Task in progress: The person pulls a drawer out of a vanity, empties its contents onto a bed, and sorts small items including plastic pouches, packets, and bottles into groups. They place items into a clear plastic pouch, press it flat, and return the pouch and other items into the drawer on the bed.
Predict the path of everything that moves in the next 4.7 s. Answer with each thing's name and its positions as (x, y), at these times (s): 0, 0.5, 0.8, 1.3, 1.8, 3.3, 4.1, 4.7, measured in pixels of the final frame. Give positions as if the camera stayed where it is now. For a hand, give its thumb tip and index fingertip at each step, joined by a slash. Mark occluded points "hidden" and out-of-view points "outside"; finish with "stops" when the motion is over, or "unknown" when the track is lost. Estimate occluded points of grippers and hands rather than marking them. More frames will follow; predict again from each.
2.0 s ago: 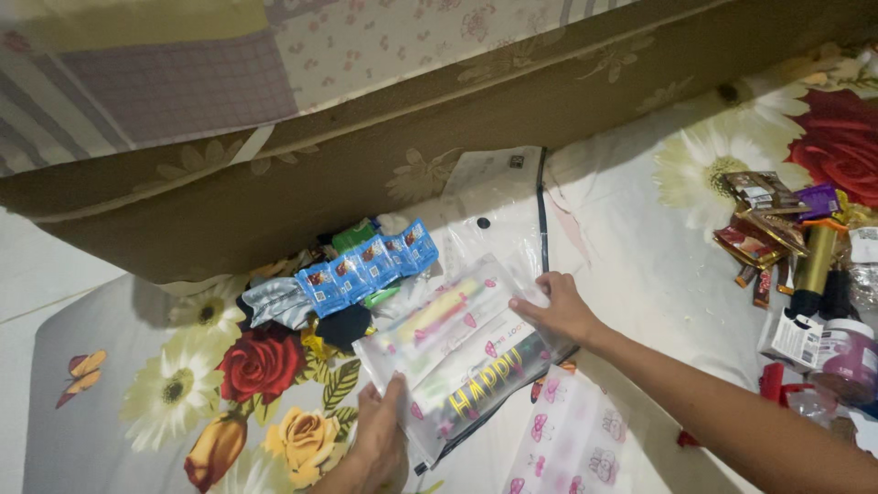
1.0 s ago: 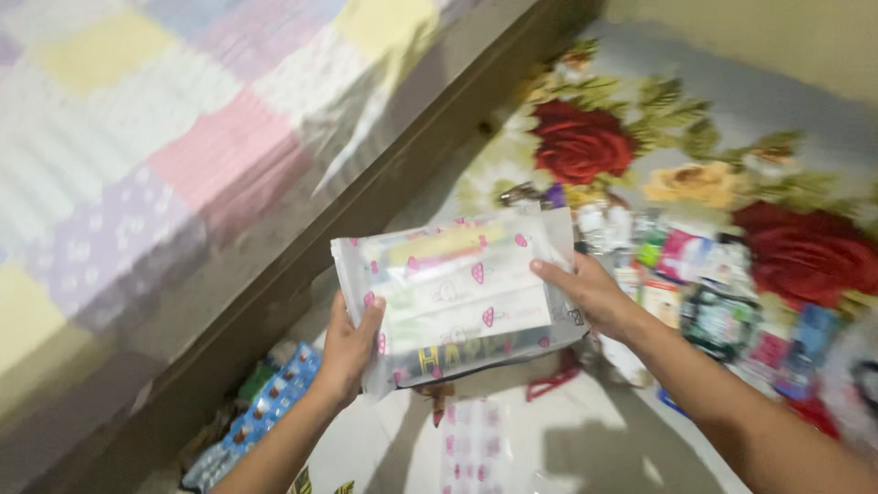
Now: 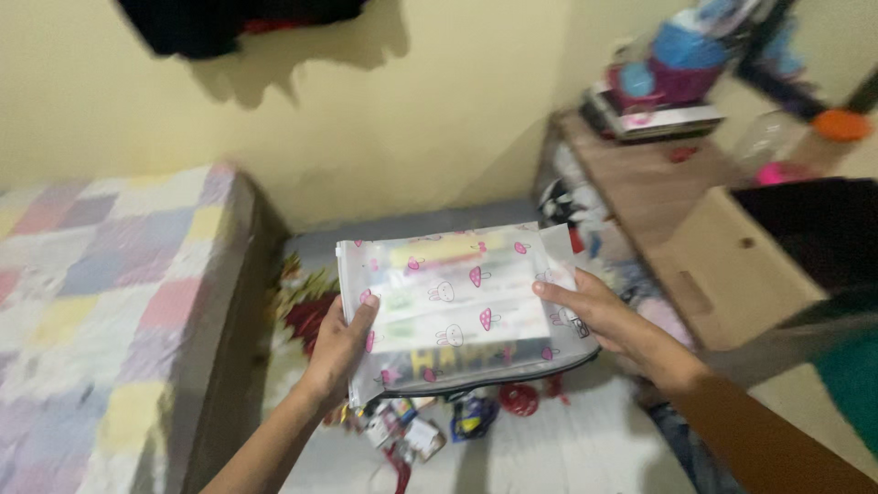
bundle of filled translucent pouches with HAPPY lettering: (460, 310) (626, 224) (690, 206) (774, 232) (854, 267) (800, 316) stops
left hand: (373, 298)/(375, 292) (535, 202)/(536, 197) (609, 173)/(603, 164) (709, 186)/(707, 186) (793, 227)/(814, 208) (741, 313)/(792, 284) (748, 311)/(797, 282) (751, 307)/(799, 280)
right hand: (536, 288)/(525, 276) (725, 222)/(706, 209) (782, 224)/(763, 225) (842, 279)/(836, 289) (849, 298)/(857, 304) (758, 332)/(797, 305) (761, 328)/(799, 297) (760, 328)/(801, 298)

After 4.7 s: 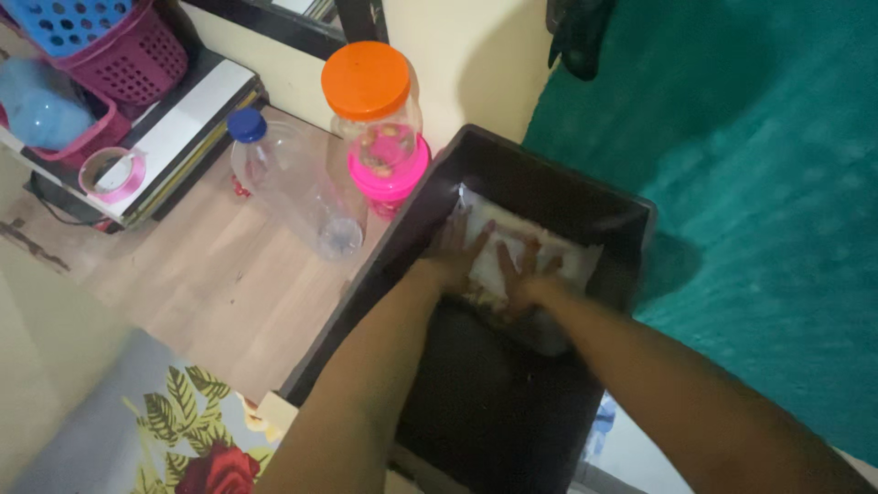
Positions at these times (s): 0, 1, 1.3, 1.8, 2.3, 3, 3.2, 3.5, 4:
bundle of filled translucent pouches with HAPPY lettering: (519, 268) (511, 268) (507, 271) (507, 271) (382, 345) outside outside outside outside
dark drawer with light wood front: (487, 336) (487, 336) (487, 336) (492, 355) outside outside outside outside outside
left hand: (476, 292)/(491, 225) (484, 282)/(495, 237) (432, 261)/(451, 210) (403, 280)/(389, 279) (257, 427)/(253, 396) outside outside outside outside
right hand: (499, 316)/(506, 244) (516, 299)/(505, 253) (551, 249)/(555, 220) (613, 283)/(634, 266) (507, 312)/(508, 283) outside outside outside outside

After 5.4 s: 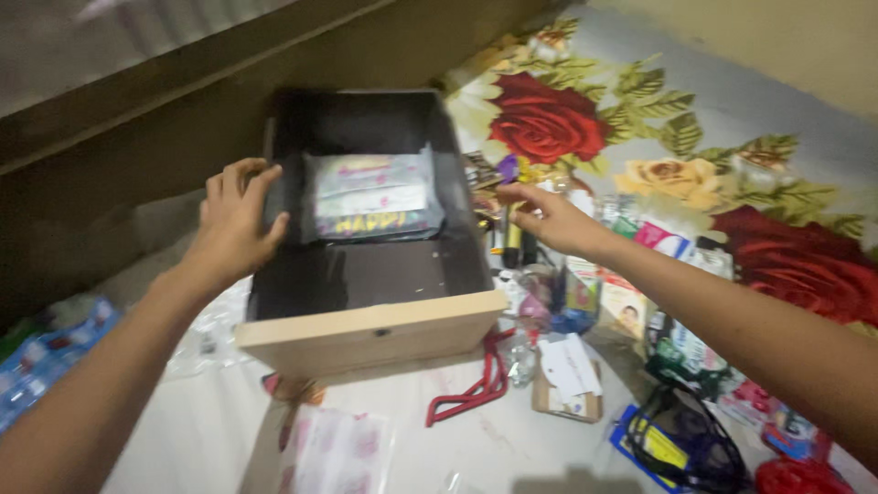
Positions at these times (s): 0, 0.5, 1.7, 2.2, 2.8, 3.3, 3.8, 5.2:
empty frosted pouch with pink prints: (336, 453) (336, 453) (336, 453) (336, 453) (336, 453) (360, 431) (477, 400) (583, 328)
left hand: (287, 216)/(277, 168) (433, 257)/(451, 237) (413, 248)/(437, 231) (191, 203)/(212, 175) (289, 400)/(283, 397) (348, 410)/(359, 393) (443, 397)/(450, 367) (480, 370)/(484, 363)
right hand: (508, 214)/(497, 190) (582, 277)/(574, 254) (631, 421)/(625, 405) (499, 248)/(482, 229) (301, 407)/(275, 410) (428, 397)/(419, 357) (502, 398)/(479, 384) (641, 240)/(639, 239)

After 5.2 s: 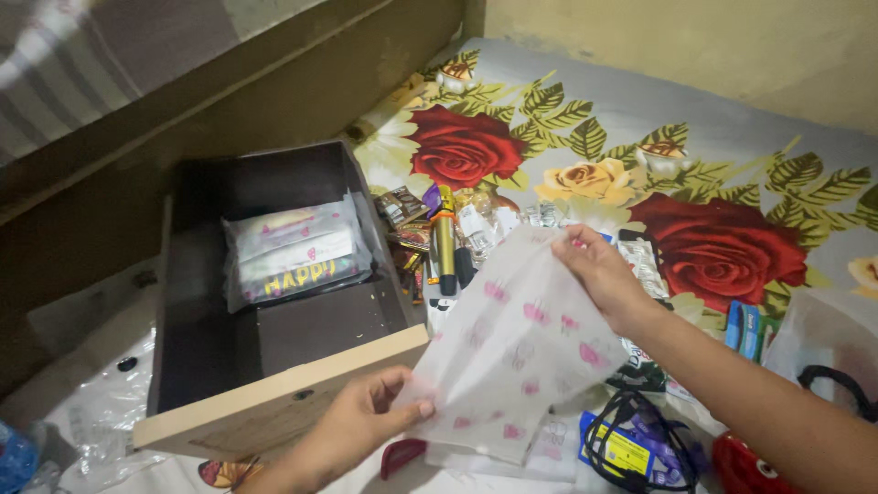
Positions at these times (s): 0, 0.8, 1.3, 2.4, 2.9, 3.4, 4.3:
empty frosted pouch with pink prints: (510, 346) (341, 216) (373, 237) (381, 248) (394, 262) (411, 275) (407, 277)
left hand: (425, 409)/(431, 400) (311, 226)/(302, 220) (368, 268)/(366, 263) (411, 308)/(417, 281) (380, 305)/(371, 297) (393, 319)/(390, 317) (391, 306)/(397, 285)
right hand: (557, 247)/(556, 246) (335, 289)/(346, 253) (389, 284)/(390, 279) (434, 290)/(440, 279) (453, 290)/(454, 283) (464, 284)/(463, 275) (411, 329)/(411, 297)

